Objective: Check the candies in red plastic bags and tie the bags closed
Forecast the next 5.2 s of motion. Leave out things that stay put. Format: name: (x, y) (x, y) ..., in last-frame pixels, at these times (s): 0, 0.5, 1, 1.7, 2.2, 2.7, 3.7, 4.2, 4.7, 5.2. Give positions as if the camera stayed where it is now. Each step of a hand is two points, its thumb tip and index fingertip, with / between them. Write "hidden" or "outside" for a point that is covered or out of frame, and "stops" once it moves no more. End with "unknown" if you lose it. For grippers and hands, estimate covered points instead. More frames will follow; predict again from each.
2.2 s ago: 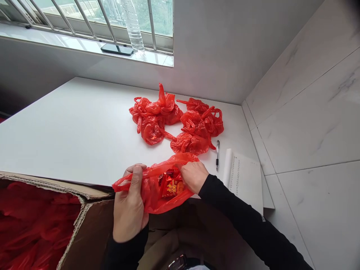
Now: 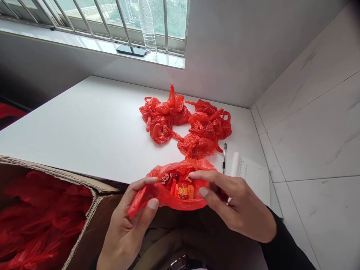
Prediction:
red plastic bag of candies: (179, 187) (202, 221) (184, 232) (184, 206) (178, 209) (180, 190) hidden hidden hidden hidden
red plastic bag of candies: (198, 146) (198, 146) (198, 146) (198, 146) (198, 146) (198, 146) (198, 146) (198, 146) (198, 146) (195, 158)
left hand: (157, 197)/(156, 182) (203, 201)/(203, 203) (203, 199)/(203, 222) (185, 194)/(188, 191) (174, 187)/(184, 167) (171, 203)/(171, 180) unknown

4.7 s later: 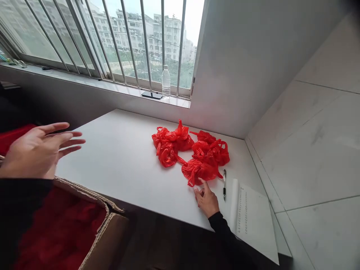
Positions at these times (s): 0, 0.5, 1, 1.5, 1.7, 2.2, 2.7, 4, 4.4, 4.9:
red plastic bag of candies: (200, 171) (202, 182) (191, 188) (185, 207) (190, 206) (192, 206) (193, 207) (187, 212) (185, 211) (184, 210)
left hand: (74, 133)/(72, 128) (191, 187)/(191, 181) (181, 200)/(184, 195) (176, 210)/(177, 198) (181, 207)/(183, 203) (181, 206)/(182, 196) (180, 208)/(181, 203) (174, 217)/(164, 224) (171, 218)/(165, 206) (174, 211)/(165, 203)
right hand: (197, 189)/(198, 181) (205, 201)/(201, 198) (200, 191)/(198, 183) (196, 210)/(195, 202) (200, 207)/(198, 206) (206, 205)/(206, 196) (216, 209)/(215, 199) (186, 229)/(177, 226) (204, 209)/(201, 205) (202, 215)/(192, 208)

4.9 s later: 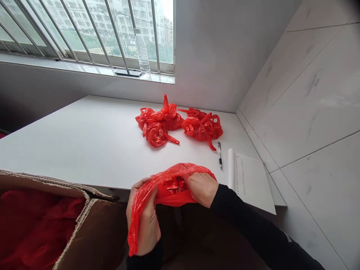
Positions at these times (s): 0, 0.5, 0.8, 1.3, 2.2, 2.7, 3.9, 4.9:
red plastic bag of candies: (174, 185) (177, 188) (177, 191) (184, 188) (192, 185) (209, 221) (207, 227) (192, 204)
left hand: (159, 183)/(150, 179) (160, 187)/(150, 179) (157, 192)/(152, 185) (166, 200)/(167, 186) (160, 174)/(168, 174) (171, 162)/(182, 160) (206, 216)/(211, 213) (191, 191)/(199, 185)
right hand: (195, 187)/(184, 183) (185, 192)/(174, 187) (191, 196)/(188, 199) (208, 190)/(201, 184) (223, 172)/(220, 171) (235, 161)/(227, 169) (190, 191)/(170, 177) (197, 170)/(182, 166)

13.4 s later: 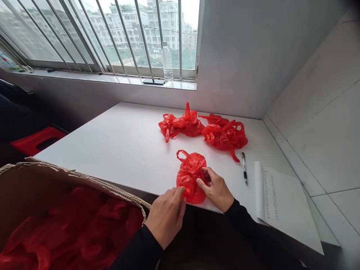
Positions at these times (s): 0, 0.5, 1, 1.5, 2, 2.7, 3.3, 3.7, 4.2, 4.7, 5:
red plastic bag of candies: (192, 177) (194, 193) (189, 198) (188, 198) (192, 192) (193, 191) (195, 188) (197, 187) (199, 189) (201, 186) (208, 181)
left hand: (184, 198)/(188, 193) (186, 217)/(192, 198) outside outside (194, 199)/(193, 202) (182, 192)/(183, 195) (186, 195)/(186, 198) (190, 193)/(192, 194) (187, 187)/(190, 186) (184, 182)/(184, 184) (188, 170)/(176, 172)
right hand: (199, 179)/(199, 172) (200, 194)/(202, 193) (200, 193)/(203, 180) (191, 199)/(185, 190) (201, 192)/(195, 182) (201, 190)/(197, 183) (209, 187)/(204, 184) (209, 187)/(204, 184) (210, 182)/(209, 181) (228, 173)/(226, 177) (243, 175)/(240, 178)

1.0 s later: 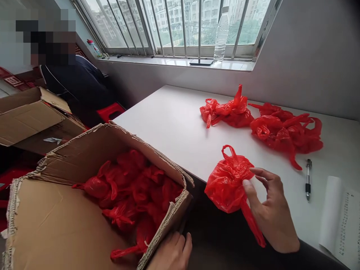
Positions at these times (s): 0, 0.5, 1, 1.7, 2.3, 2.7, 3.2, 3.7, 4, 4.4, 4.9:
red plastic bag of candies: (229, 182) (229, 182) (233, 178) (233, 177) (236, 176) (239, 175) (242, 177) (247, 176) (262, 172) (245, 165) (240, 171)
left hand: (180, 249)/(191, 237) (171, 246)/(184, 234) (234, 185)/(232, 187) (221, 175)/(221, 178) (225, 178)/(224, 182) (230, 178)/(232, 179) (228, 171)/(231, 172) (227, 166)/(224, 168) (237, 154)/(222, 153) (238, 153)/(225, 146) (238, 153)/(225, 157)
right hand: (246, 182)/(250, 170) (232, 184)/(226, 173) (243, 181)/(236, 170) (244, 180)/(240, 171) (254, 180)/(247, 174) (255, 179)/(250, 174) (259, 175)/(256, 173) (292, 171)/(283, 175) (321, 179)/(309, 181) (262, 181)/(251, 179) (253, 173)/(242, 166)

